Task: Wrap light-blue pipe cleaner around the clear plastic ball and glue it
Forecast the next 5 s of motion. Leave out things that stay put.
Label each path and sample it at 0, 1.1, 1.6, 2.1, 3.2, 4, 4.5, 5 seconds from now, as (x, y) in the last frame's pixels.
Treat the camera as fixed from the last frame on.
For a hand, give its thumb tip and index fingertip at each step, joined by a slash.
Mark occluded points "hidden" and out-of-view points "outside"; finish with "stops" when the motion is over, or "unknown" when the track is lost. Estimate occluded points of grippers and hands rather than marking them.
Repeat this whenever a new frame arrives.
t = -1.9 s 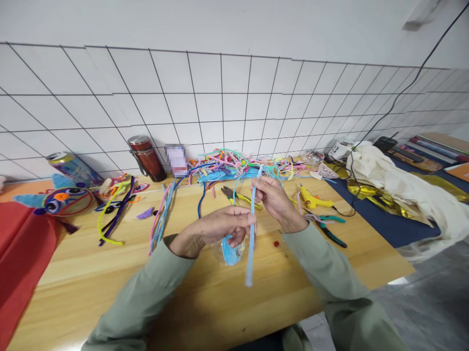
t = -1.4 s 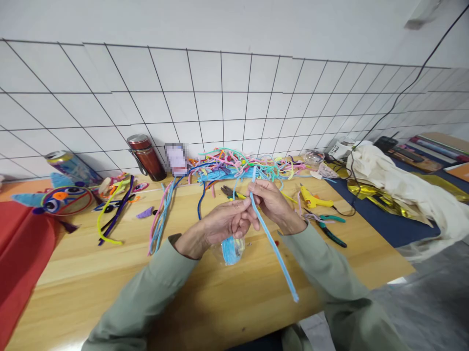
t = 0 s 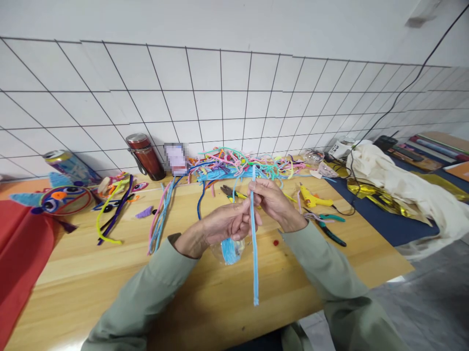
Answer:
light-blue pipe cleaner: (254, 229) (244, 208) (242, 228) (231, 207) (253, 211) (274, 210) (257, 231) (258, 241)
left hand: (253, 202)/(257, 223) (242, 217)/(249, 208) (234, 186)/(237, 198) (233, 183)/(238, 190) (259, 214)/(260, 222) (245, 193)/(250, 194) (206, 173)/(215, 175) (210, 172)/(208, 175)
right hand: (248, 183)/(254, 197) (247, 182)/(256, 196) (231, 209)/(245, 218) (227, 217)/(236, 222) (258, 172)/(258, 181) (259, 182)/(265, 197) (237, 221)/(250, 232) (237, 226)/(249, 239)

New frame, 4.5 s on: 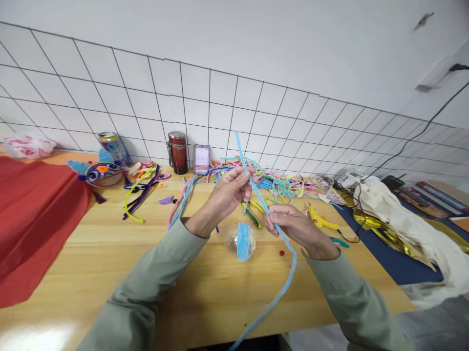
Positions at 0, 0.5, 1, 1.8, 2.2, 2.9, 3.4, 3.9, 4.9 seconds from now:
light-blue pipe cleaner: (278, 229) (279, 237) (280, 240) (288, 245) (294, 214) (287, 179) (284, 212) (256, 201) (256, 201)
left hand: (253, 171)/(252, 175) (254, 171)/(245, 175) (248, 168)/(239, 173) (265, 186)/(256, 189) (260, 181)/(253, 184) (256, 194)/(254, 198) (253, 250)/(239, 218) (248, 247)/(243, 221) (242, 245)/(240, 220)
right hand: (267, 215)/(273, 229) (265, 220)/(271, 235) (265, 224)/(272, 238) (273, 221)/(278, 233) (285, 205)/(292, 217) (307, 169)/(301, 173) (299, 199)/(290, 201) (287, 213)/(283, 213) (271, 228)/(269, 235)

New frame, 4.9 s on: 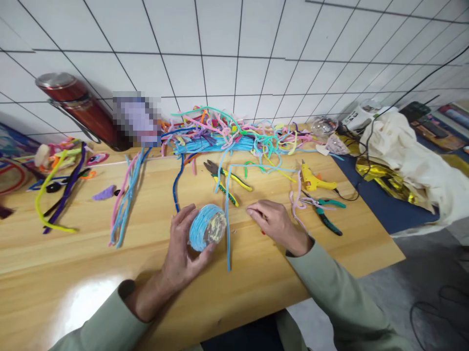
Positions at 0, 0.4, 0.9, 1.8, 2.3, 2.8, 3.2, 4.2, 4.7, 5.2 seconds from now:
clear plastic ball with blue wrapping: (207, 228) (210, 226) (211, 223) (205, 223) (209, 226) (210, 224) (203, 223) (203, 224) (207, 220) (209, 217)
right hand: (249, 208)/(246, 215) (250, 207)/(248, 212) (254, 202)/(252, 208) (247, 209)/(248, 216) (248, 209)/(248, 215) (246, 209)/(249, 216) (248, 207)/(247, 213) (319, 174)/(315, 170) (297, 184)/(293, 182) (331, 183)/(327, 174)

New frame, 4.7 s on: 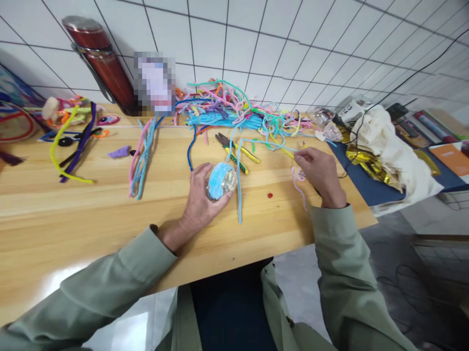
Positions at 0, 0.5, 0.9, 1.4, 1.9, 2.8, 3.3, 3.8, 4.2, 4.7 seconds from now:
clear plastic ball with blue wrapping: (221, 181) (221, 178) (221, 181) (222, 180) (221, 179) (222, 183) (232, 194) (214, 166) (214, 169) (215, 169)
yellow hot glue gun: (312, 160) (312, 160) (312, 160) (312, 160) (312, 160) (310, 159) (332, 144) (369, 116) (354, 140) (395, 110)
left hand: (228, 191)/(214, 166) (228, 188)/(214, 163) (230, 190)/(216, 164) (230, 191)/(217, 165) (229, 190)/(216, 165) (228, 192)/(220, 166) (237, 210)/(233, 176) (219, 177)/(204, 151) stops
right hand: (301, 156)/(297, 156) (328, 161)/(324, 155) (252, 189)/(251, 188) (297, 165)/(293, 160) (273, 194)/(272, 197) (323, 170)/(315, 160) (331, 150)/(328, 149) (336, 130)/(336, 123) (345, 151)/(351, 152) (361, 125)/(358, 124)

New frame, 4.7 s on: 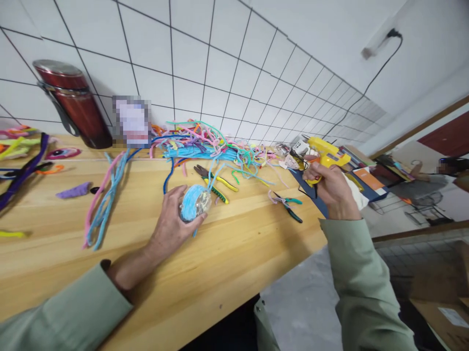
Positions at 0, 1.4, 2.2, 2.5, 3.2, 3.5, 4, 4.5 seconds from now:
yellow hot glue gun: (326, 155) (242, 193) (247, 184) (244, 185) (240, 193) (238, 190) (239, 194) (237, 195)
left hand: (202, 211)/(188, 187) (202, 210)/(181, 184) (177, 187)/(201, 190) (189, 194)/(184, 184) (199, 210)/(183, 183) (201, 213)/(184, 184) stops
right hand: (309, 163)/(307, 162) (237, 204)/(232, 210) (241, 193)/(235, 194) (240, 195)/(235, 198) (236, 204)/(231, 209) (234, 200)/(228, 203) (235, 206)/(231, 211) (233, 206)/(229, 207)

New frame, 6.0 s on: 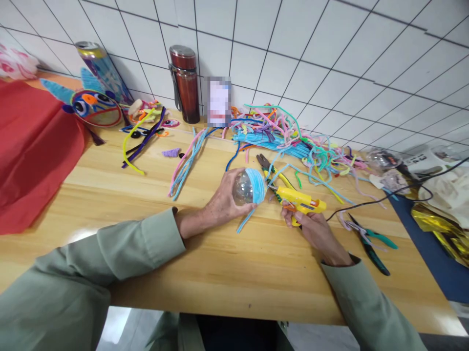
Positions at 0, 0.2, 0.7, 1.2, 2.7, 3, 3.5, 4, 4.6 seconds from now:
yellow hot glue gun: (300, 201) (300, 201) (299, 200) (299, 202) (302, 204) (300, 207) (299, 205) (300, 206) (298, 213)
right hand: (294, 212)/(285, 208) (294, 212)/(285, 209) (295, 213)/(285, 208) (294, 213)/(285, 209) (295, 216)/(283, 209) (293, 218)/(282, 212) (293, 217)/(280, 211) (293, 217)/(281, 212) (290, 224)/(285, 221)

